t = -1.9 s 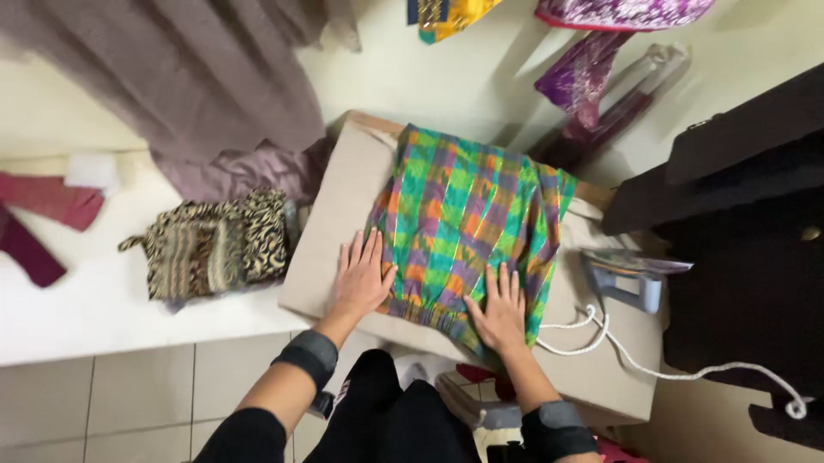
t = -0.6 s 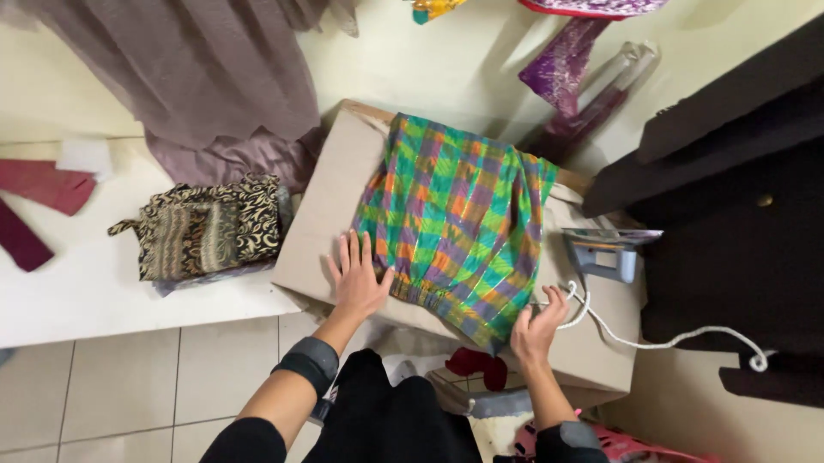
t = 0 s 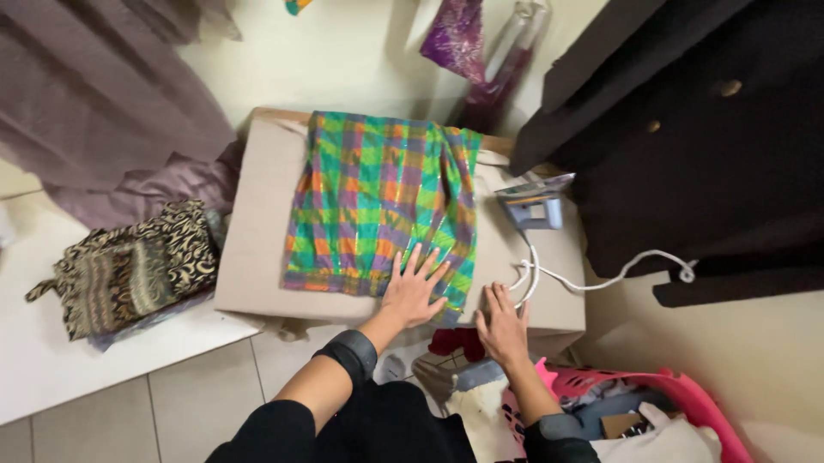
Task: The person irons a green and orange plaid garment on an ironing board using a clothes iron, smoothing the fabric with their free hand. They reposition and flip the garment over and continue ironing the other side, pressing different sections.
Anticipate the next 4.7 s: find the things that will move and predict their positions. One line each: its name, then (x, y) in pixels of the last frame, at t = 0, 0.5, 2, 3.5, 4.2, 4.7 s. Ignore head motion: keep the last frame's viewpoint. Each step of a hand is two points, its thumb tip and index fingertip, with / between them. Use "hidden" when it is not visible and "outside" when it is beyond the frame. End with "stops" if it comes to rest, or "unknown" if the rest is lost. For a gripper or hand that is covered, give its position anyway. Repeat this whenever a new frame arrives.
blue-grey clothes iron: (534, 205) (546, 206) (331, 242) (338, 226) (379, 183) (417, 245)
left hand: (444, 300)/(448, 263) (366, 276)/(344, 239) (316, 277)/(271, 251) (315, 281)/(275, 246) (319, 278)/(281, 245) (379, 259)/(349, 219)
right hand: (477, 313)/(486, 287) (534, 215)/(570, 214) (329, 240)/(354, 223) (327, 222)/(350, 205) (383, 176)/(406, 179) (412, 242)/(431, 239)

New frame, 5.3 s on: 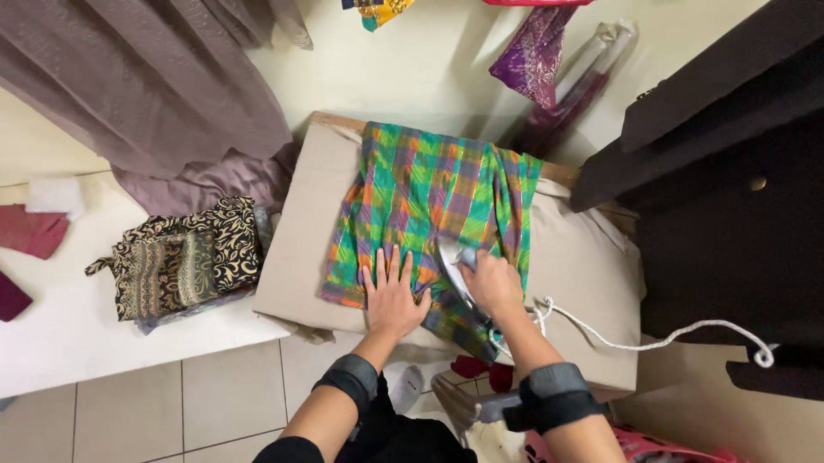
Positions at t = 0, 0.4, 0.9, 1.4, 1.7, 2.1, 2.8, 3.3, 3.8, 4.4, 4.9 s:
green and orange plaid garment: (435, 226) (435, 226) (435, 226) (435, 226) (435, 226) (435, 226) (435, 226) (430, 247) (446, 228) (443, 234) (447, 237)
blue-grey clothes iron: (465, 275) (474, 274) (498, 279) (493, 287) (537, 261) (599, 260) (608, 259) stops
left hand: (426, 290)/(410, 253) (423, 291)/(410, 255) (412, 293)/(425, 261) (415, 300)/(427, 274) (431, 282)/(428, 265) (463, 254)/(470, 220) (467, 225)/(472, 221) (472, 228)/(480, 194) (466, 220)/(469, 186) (456, 254)/(459, 215) (470, 281)/(478, 241)
right hand: (460, 268)/(476, 270) (465, 255)/(482, 262) (502, 268)/(511, 281) (490, 270)/(499, 283) (557, 256)/(552, 278) (610, 277)/(599, 273) (538, 254)/(544, 253) (504, 203)/(510, 188) (520, 186)/(542, 164) (500, 234)/(531, 214) (516, 274)/(528, 267)

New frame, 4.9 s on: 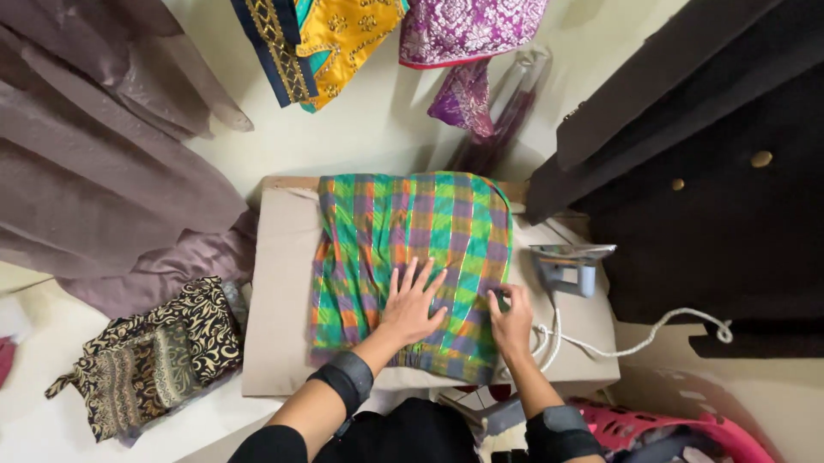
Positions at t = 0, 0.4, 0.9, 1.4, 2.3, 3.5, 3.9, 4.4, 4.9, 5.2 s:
blue-grey clothes iron: (569, 266) (569, 266) (570, 256) (442, 302) (432, 282) (448, 262) (449, 260) (440, 250) (435, 278) (435, 272)
left hand: (445, 311)/(445, 271) (432, 313)/(427, 276) (424, 320)/(389, 280) (426, 326)/(382, 284) (426, 320)/(382, 277) (430, 320)/(390, 279) (430, 319)/(390, 278) (429, 320)/(390, 279) (427, 315)/(390, 280) (368, 300)/(333, 282)
right hand: (488, 294)/(498, 284) (543, 291)/(579, 301) (567, 261)/(574, 272) (443, 302)/(455, 284) (434, 283)/(447, 266) (442, 256)/(463, 249) (446, 255)/(467, 248) (435, 244)/(456, 238) (430, 269)/(448, 258) (430, 263)/(448, 252)

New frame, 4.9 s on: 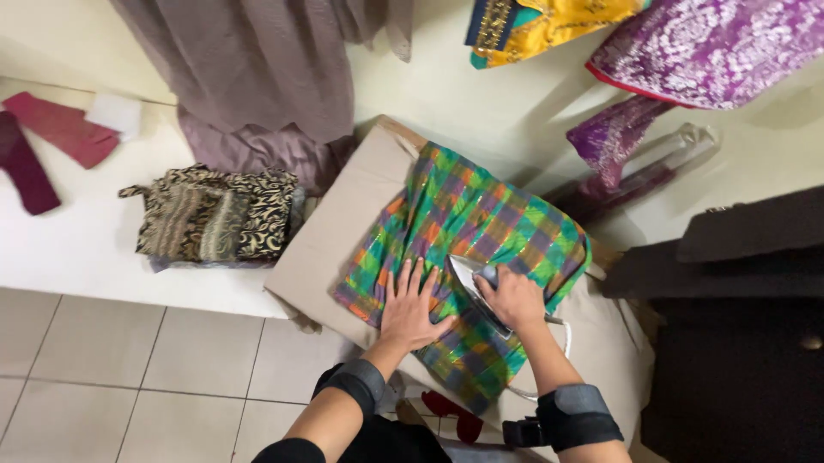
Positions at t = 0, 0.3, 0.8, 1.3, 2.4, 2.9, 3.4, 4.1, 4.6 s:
blue-grey clothes iron: (480, 289) (483, 284) (423, 257) (401, 243) (399, 250) (406, 245) (416, 233) (416, 232) (418, 226)
left hand: (451, 319)/(436, 268) (406, 274)/(384, 241) (389, 284)/(356, 242) stops
right hand: (478, 279)/(498, 279) (480, 274)/(500, 273) (422, 257)/(450, 257) (397, 239)/(422, 233) (402, 248)/(424, 240) (405, 240)/(433, 237) (410, 225)/(440, 226) (408, 226)/(437, 221) (410, 217)/(441, 215)

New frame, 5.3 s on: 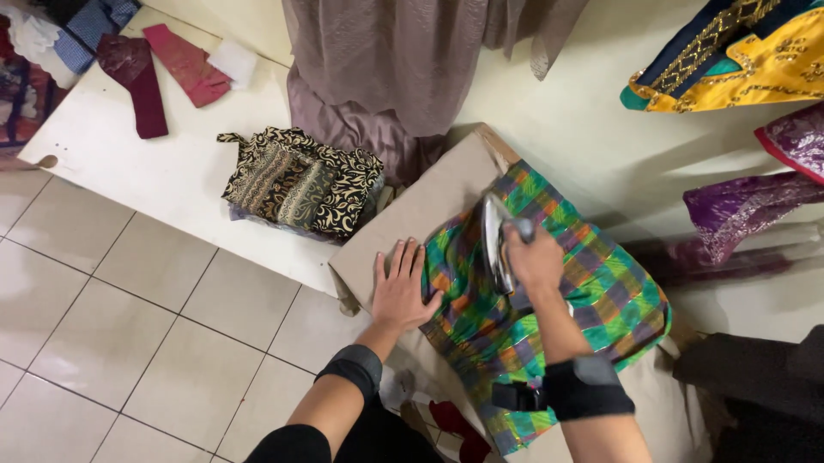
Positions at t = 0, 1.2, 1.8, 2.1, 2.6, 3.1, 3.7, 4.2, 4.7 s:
green and orange plaid garment: (541, 298) (541, 298) (541, 298) (541, 298) (541, 298) (541, 298) (523, 305) (523, 302) (529, 298)
blue-grey clothes iron: (506, 244) (660, 406) (695, 450) (690, 444) (674, 445) outside stops
left hand: (440, 292)/(422, 247) (548, 365)/(572, 333) (605, 423)/(635, 398) (608, 428)/(638, 402) (594, 391)/(612, 386) (511, 300)/(521, 294) (429, 261)/(418, 248) (426, 254)/(419, 244) (423, 251)/(419, 254)
right hand: (507, 229)/(526, 236) (705, 449)/(669, 433) outside outside outside (584, 355)/(599, 361) (460, 242)/(455, 219) (478, 227)/(479, 213) (467, 213)/(469, 214)

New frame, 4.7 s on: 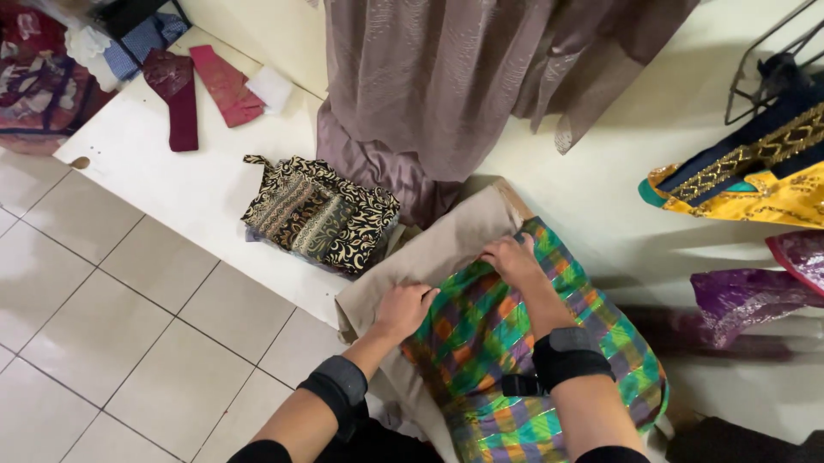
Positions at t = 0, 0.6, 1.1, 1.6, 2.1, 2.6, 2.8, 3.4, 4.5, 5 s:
blue-grey clothes iron: outside outside outside outside outside outside outside outside (464, 316) (465, 309)
left hand: (436, 291)/(431, 293) (444, 298)/(438, 285) (442, 298)/(432, 278) (434, 338)/(426, 281) (454, 343)/(457, 300) (446, 338)/(446, 297) (482, 363)/(502, 327) (509, 404)/(530, 370) (421, 326)/(414, 288) (424, 332)/(410, 288)
right hand: (481, 257)/(483, 258) (492, 244)/(496, 244) (490, 241)/(500, 226) (482, 341)/(525, 316) (493, 397)/(547, 377) (505, 423)/(549, 404) (545, 444)/(565, 444) outside (463, 307)/(489, 301) (461, 298)/(485, 300)

